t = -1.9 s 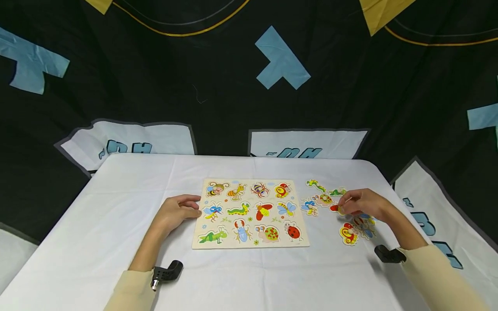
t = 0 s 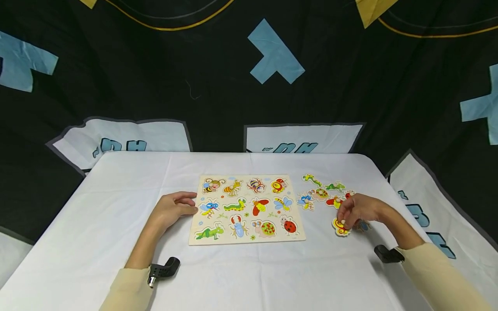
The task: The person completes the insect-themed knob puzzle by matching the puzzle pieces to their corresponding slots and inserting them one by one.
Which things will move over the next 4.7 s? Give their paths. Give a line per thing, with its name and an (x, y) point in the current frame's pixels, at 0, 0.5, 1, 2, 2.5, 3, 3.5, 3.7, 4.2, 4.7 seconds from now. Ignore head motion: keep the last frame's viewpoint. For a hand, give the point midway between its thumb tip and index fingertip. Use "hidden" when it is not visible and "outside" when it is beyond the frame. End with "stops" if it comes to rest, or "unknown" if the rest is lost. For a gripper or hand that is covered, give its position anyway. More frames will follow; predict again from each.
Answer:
yellow and red bug puzzle piece: (341, 227) (330, 214) (317, 204) (291, 189) (280, 186) stops
right hand: (334, 223) (324, 211) (310, 201) (286, 186) (277, 183) (274, 183) stops

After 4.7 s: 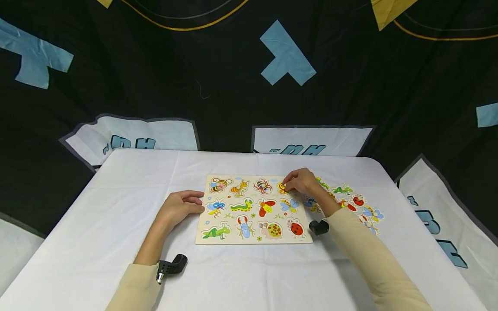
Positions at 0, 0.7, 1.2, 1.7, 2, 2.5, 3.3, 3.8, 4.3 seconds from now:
right hand: (278, 185) (279, 185) (289, 187) (296, 195) (300, 199) (305, 203) (305, 204) (305, 203) (302, 199)

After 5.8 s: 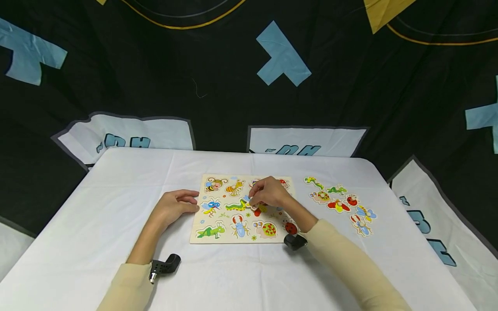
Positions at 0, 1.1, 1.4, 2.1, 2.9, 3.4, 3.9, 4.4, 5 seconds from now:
blue dragonfly puzzle piece: (251, 201) (218, 206) (212, 206) stops
right hand: (244, 200) (213, 204) (207, 203) (203, 206) (203, 207) (204, 207) (208, 203) (231, 193) (257, 190)

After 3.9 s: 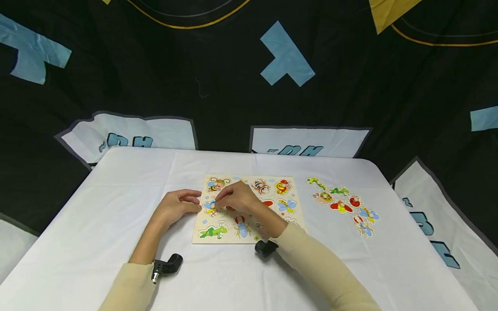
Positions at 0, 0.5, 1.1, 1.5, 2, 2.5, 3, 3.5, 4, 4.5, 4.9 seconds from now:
right hand: (210, 203) (233, 193) (260, 191) (276, 189) (294, 185) (309, 179) stops

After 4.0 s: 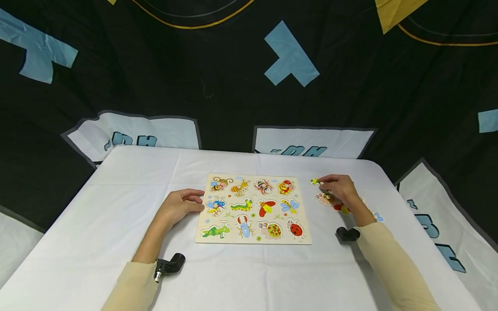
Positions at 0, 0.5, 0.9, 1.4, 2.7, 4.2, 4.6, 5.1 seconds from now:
green caterpillar puzzle piece: (317, 182) (318, 182) (318, 182) (317, 182) (300, 186) (263, 197) (254, 201) (245, 205)
right hand: (314, 183) (313, 182) (314, 182) (314, 181) (295, 184) (258, 193) (249, 197) (240, 202)

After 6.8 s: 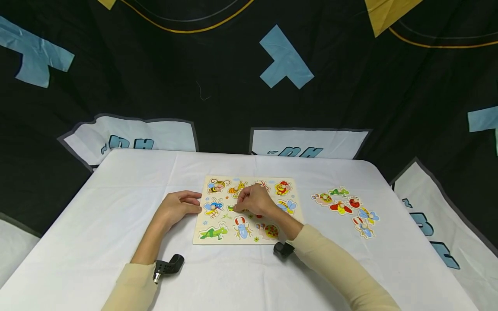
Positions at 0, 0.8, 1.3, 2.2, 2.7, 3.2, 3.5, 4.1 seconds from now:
right hand: (231, 206) (234, 204) (250, 200) (288, 195) (307, 195) (321, 195) (327, 197) (331, 203)

